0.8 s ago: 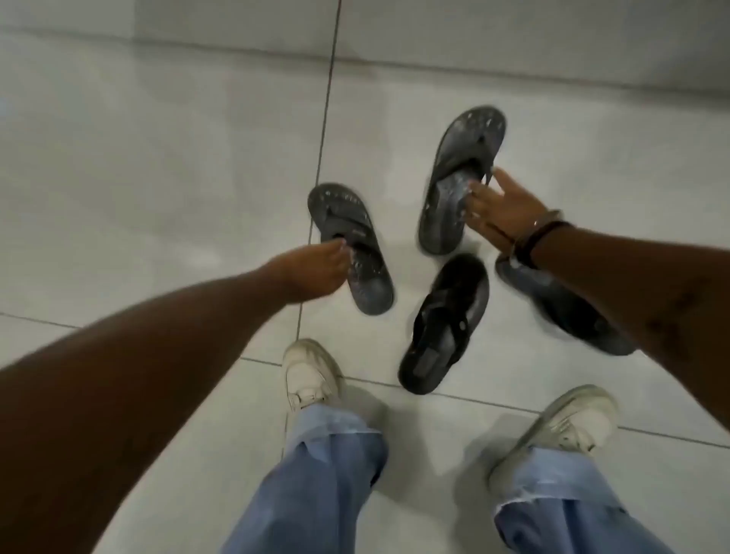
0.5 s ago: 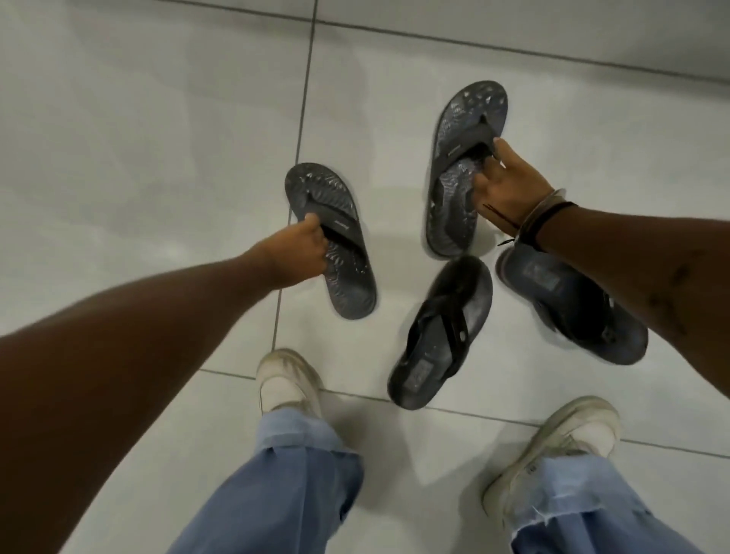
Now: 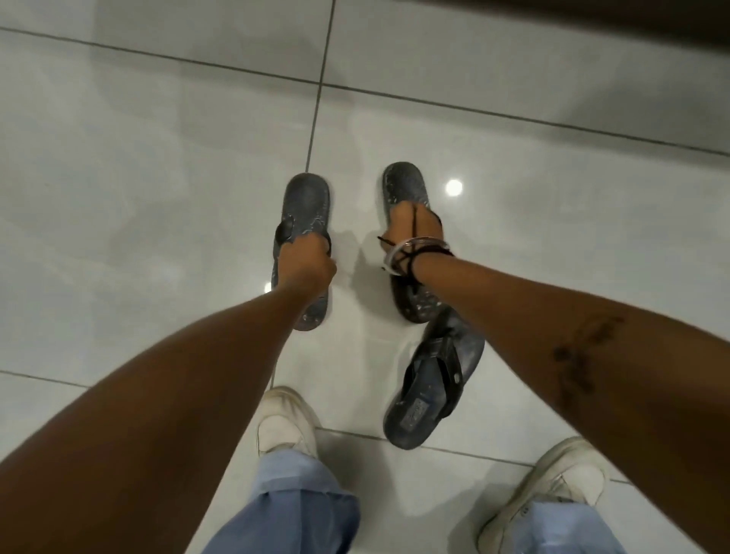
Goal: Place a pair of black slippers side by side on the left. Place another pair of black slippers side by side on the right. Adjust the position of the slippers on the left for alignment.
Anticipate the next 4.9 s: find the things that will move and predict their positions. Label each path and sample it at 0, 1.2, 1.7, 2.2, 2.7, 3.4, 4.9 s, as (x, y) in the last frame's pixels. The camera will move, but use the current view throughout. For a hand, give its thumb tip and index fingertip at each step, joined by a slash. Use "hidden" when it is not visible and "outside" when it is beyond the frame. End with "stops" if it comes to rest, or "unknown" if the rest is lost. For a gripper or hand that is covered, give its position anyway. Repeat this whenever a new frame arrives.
black flip-flop with worn patterned footbed: (303, 251) (322, 253) (322, 253) (322, 253) (317, 244) (281, 173) (285, 152)
black flip-flop with worn patterned footbed: (413, 242) (390, 268) (390, 268) (390, 268) (375, 263) (326, 191) (343, 161)
black slipper with heel logo: (435, 375) (460, 347) (565, 329) (561, 319) stops
black slipper with heel logo: hidden (570, 340) (635, 321) (625, 316) stops
left hand: (325, 261)/(322, 268) (464, 355)/(446, 336) (591, 362)/(584, 368) (490, 277)/(475, 269) (360, 252)/(340, 263) (317, 163)/(297, 165) (417, 159)/(387, 156)
right hand: (392, 230)/(396, 223) (592, 386)/(588, 390) (640, 354)/(627, 349) (542, 322)/(541, 317) (434, 303)/(465, 260) (428, 279)/(453, 230) (535, 276)/(558, 262)

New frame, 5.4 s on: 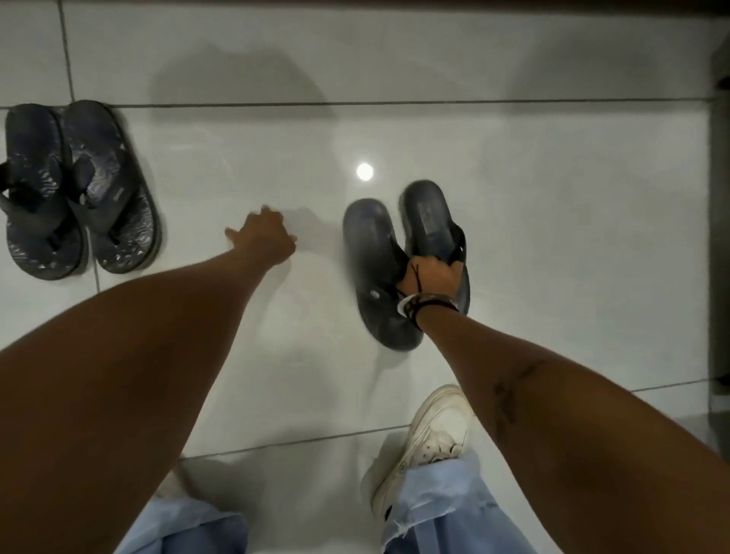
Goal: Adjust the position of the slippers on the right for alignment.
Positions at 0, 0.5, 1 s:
black slipper with heel logo: (380, 274) (401, 185) (396, 184)
black slipper with heel logo: (435, 251) (459, 182) (460, 181)
left hand: (295, 235)/(276, 216) (296, 241)/(273, 211) (290, 201)/(267, 189)
right hand: (410, 277)/(411, 289) (423, 179)/(436, 190) (425, 175)/(437, 186)

